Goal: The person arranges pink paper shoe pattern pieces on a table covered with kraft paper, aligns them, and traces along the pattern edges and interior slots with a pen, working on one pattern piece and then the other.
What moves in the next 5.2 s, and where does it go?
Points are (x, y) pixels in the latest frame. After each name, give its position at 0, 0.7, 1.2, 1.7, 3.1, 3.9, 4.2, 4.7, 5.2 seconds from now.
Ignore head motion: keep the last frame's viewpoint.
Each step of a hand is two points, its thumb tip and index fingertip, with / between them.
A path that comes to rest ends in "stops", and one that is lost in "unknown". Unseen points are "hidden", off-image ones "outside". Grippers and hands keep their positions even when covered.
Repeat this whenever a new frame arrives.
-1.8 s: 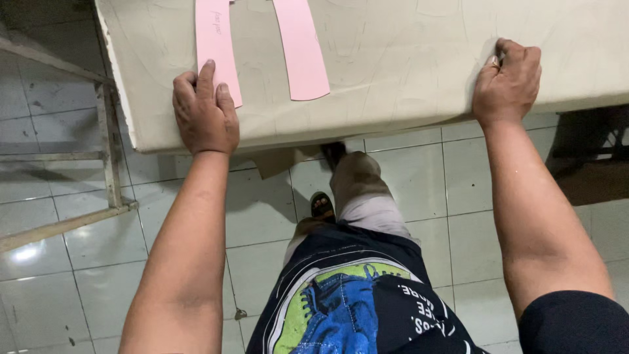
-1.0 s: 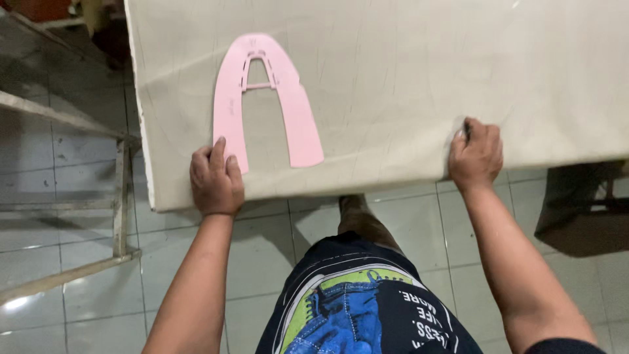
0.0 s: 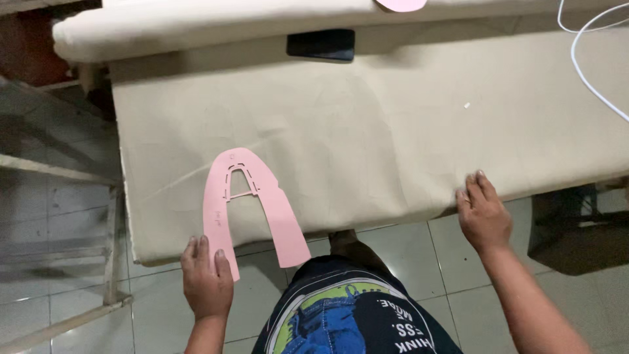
pink U-shaped shoe pattern: (273, 201) (316, 178) (328, 203) (325, 185) (306, 148) stops
roll of beige fabric: (295, 15) (295, 15) (295, 15) (295, 15) (336, 3) outside outside outside outside
black smartphone: (320, 45) (320, 45) (320, 45) (320, 45) (320, 45) (320, 45) (320, 45) (344, 24) (341, 10)
thin yellow pen: hidden hidden hidden hidden hidden outside (425, 10) (382, 100) (394, 46)
left hand: (221, 254)/(202, 237) (260, 206)/(246, 191) (278, 230)/(265, 216) (266, 212)/(255, 197) (297, 63)/(276, 17) outside outside (282, 28)/(282, 14) (328, 112)/(328, 69)
right hand: (461, 188)/(469, 172) (446, 152)/(455, 140) (442, 171)/(450, 157) (462, 158)/(470, 141) (412, 13)/(418, 9) outside (387, 25)/(388, 27) (377, 102)/(377, 84) (377, 93)/(374, 67)

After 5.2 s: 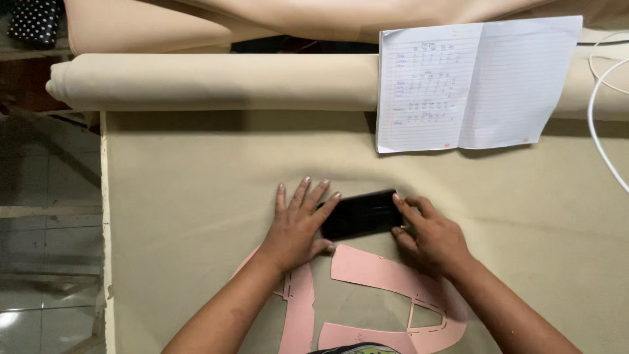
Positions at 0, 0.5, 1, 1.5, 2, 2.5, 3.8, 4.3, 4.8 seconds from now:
pink U-shaped shoe pattern: (301, 303) (301, 303) (301, 303) (301, 303) (301, 303) (301, 303) (235, 269) (135, 231) (101, 235)
pink U-shaped shoe pattern: (413, 285) (413, 285) (413, 285) (413, 285) (403, 272) (455, 272) (463, 238) stops
open lined notebook: (472, 88) (472, 84) (471, 51) (461, 30) (456, 70) stops
black smartphone: (360, 214) (360, 128) (369, 127) (380, 85) (365, 108) stops
thin yellow pen: (425, 180) (451, 110) hidden hidden hidden hidden hidden hidden hidden
left hand: (331, 251)/(336, 195) (353, 151)/(349, 110) (344, 146)/(345, 102) (360, 109)/(351, 80) (333, 153)/(333, 142) outside (158, 322)/(149, 304) (121, 320)/(116, 299) (97, 314)/(95, 301)
right hand: (395, 232)/(394, 197) (440, 131)/(447, 90) (469, 73)/(489, 36) (468, 17)/outside (407, 277)/(422, 231) (457, 232)/(482, 220) (253, 261)/(254, 248) (182, 290)/(183, 265) (216, 267)/(209, 257)

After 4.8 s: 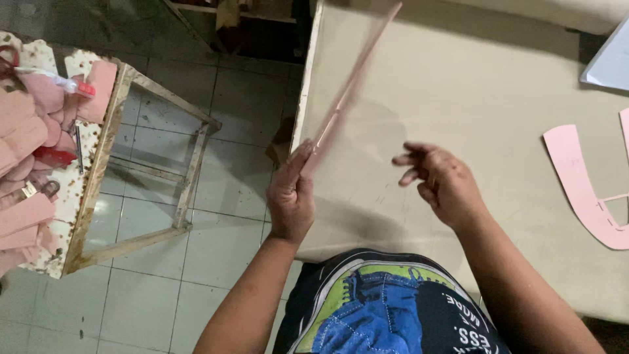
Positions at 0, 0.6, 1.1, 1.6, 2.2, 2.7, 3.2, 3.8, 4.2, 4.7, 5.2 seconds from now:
pink U-shaped shoe pattern: (349, 88) (384, 141) (382, 136) (383, 139) stops
thin yellow pen: hidden (439, 89) (437, 81) (438, 82) (448, 81) (456, 80) (453, 81) (445, 78) (446, 79) (443, 81) (440, 85)
left hand: (308, 166)/(313, 153) (334, 189)/(309, 157) (337, 188)/(313, 157) (337, 189)/(309, 159) (342, 194)/(321, 167) (341, 191)/(319, 164) (339, 191)/(321, 166) (342, 195)/(317, 162) stops
right hand: (435, 151)/(412, 146) (409, 95)/(426, 81) (411, 88)/(430, 62) (415, 93)/(428, 63) (422, 91)/(431, 69) (429, 83)/(435, 72) (428, 85)/(433, 74) (422, 83)/(427, 71) (423, 82)/(428, 70) (422, 79)/(429, 65) (419, 85)/(428, 67)

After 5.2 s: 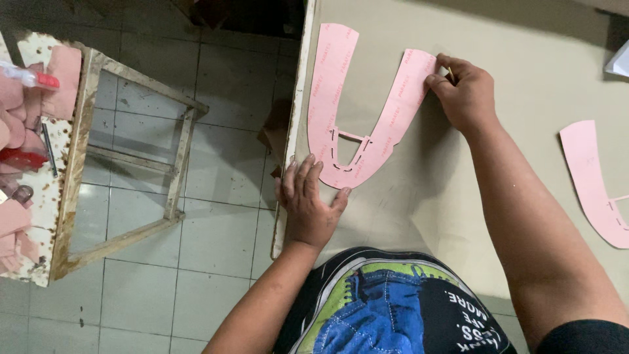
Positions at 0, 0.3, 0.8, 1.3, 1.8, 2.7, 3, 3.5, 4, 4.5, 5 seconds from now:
left hand: (347, 195)/(318, 164) (345, 195)/(317, 164) (344, 194)/(319, 166) (333, 192)/(320, 169) (338, 193)/(317, 166) (339, 193)/(321, 168) (338, 193)/(321, 169) (337, 188)/(323, 163) (336, 189)/(311, 153) (336, 191)/(306, 152) (333, 190)/(313, 154)
right hand: (428, 74)/(439, 52) (426, 75)/(439, 53) (429, 78)/(441, 58) (430, 82)/(443, 63) (433, 75)/(441, 66) (438, 81)/(441, 72) (438, 82)/(440, 72) (434, 86)/(439, 70) (426, 88)/(435, 68) stops

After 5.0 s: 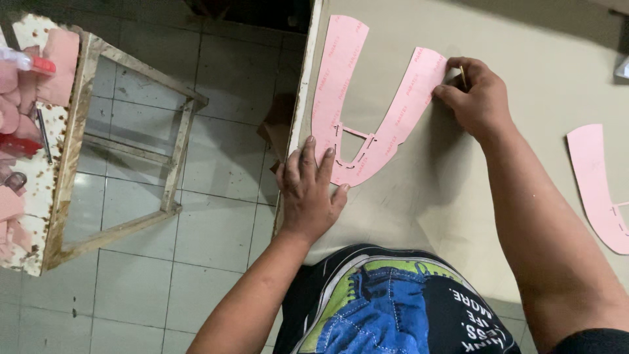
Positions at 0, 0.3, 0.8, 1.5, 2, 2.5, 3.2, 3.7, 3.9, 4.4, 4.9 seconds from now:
pink U-shaped shoe pattern: (389, 135) (375, 124) stops
thin yellow pen: (463, 76) (386, 83) (361, 72) (326, 57) (333, 25) outside outside (391, 16) (384, 34) (366, 77) (349, 118)
left hand: (343, 188)/(325, 151) (346, 176)/(335, 152) (357, 185)/(345, 159) (341, 140)/(327, 110) (343, 117)/(325, 86) (338, 109)/(335, 69) (329, 151)/(342, 62) (328, 146)/(343, 64) (326, 140)/(345, 66) (331, 135)/(346, 65) (337, 147)/(343, 65)
right hand: (439, 89)/(450, 65) (384, 90)/(380, 88) (314, 160)/(314, 157) (321, 66)/(324, 73) (321, 46)/(323, 45) outside (366, 1)/outside (389, 13)/(391, 13) (375, 54)/(374, 51) (360, 101)/(356, 96) (359, 123)/(357, 116)

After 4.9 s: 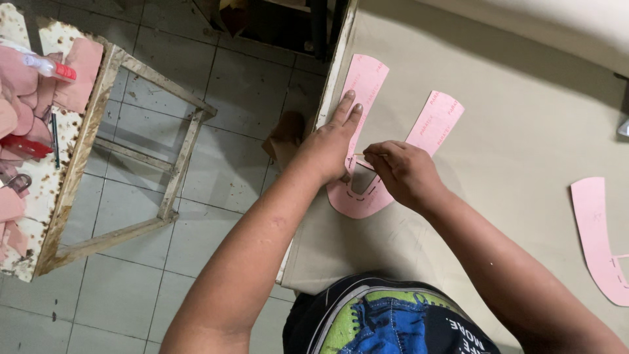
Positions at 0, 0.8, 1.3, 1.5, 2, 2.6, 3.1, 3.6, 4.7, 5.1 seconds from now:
thin yellow pen: (362, 154) (363, 161) (359, 172) (359, 198) (376, 188) (393, 167) (398, 170) (396, 170) (428, 118) (452, 86)
left hand: (346, 180)/(359, 103) (347, 175)/(357, 116) (345, 180)/(353, 126) (343, 196)/(350, 130) (343, 198)/(352, 130) (348, 160)/(348, 129) (347, 161)/(344, 136) (346, 165)/(347, 141) (359, 184)/(404, 161) (363, 179)/(405, 162)
right hand: (371, 160)/(369, 153) (374, 168)/(374, 163) (367, 186)/(364, 179) (369, 200)/(365, 192) (383, 190)/(381, 186) (398, 176)/(399, 170) (400, 174)/(401, 168) (401, 175)/(401, 171) (441, 108)/(441, 107) (456, 84)/(455, 84)

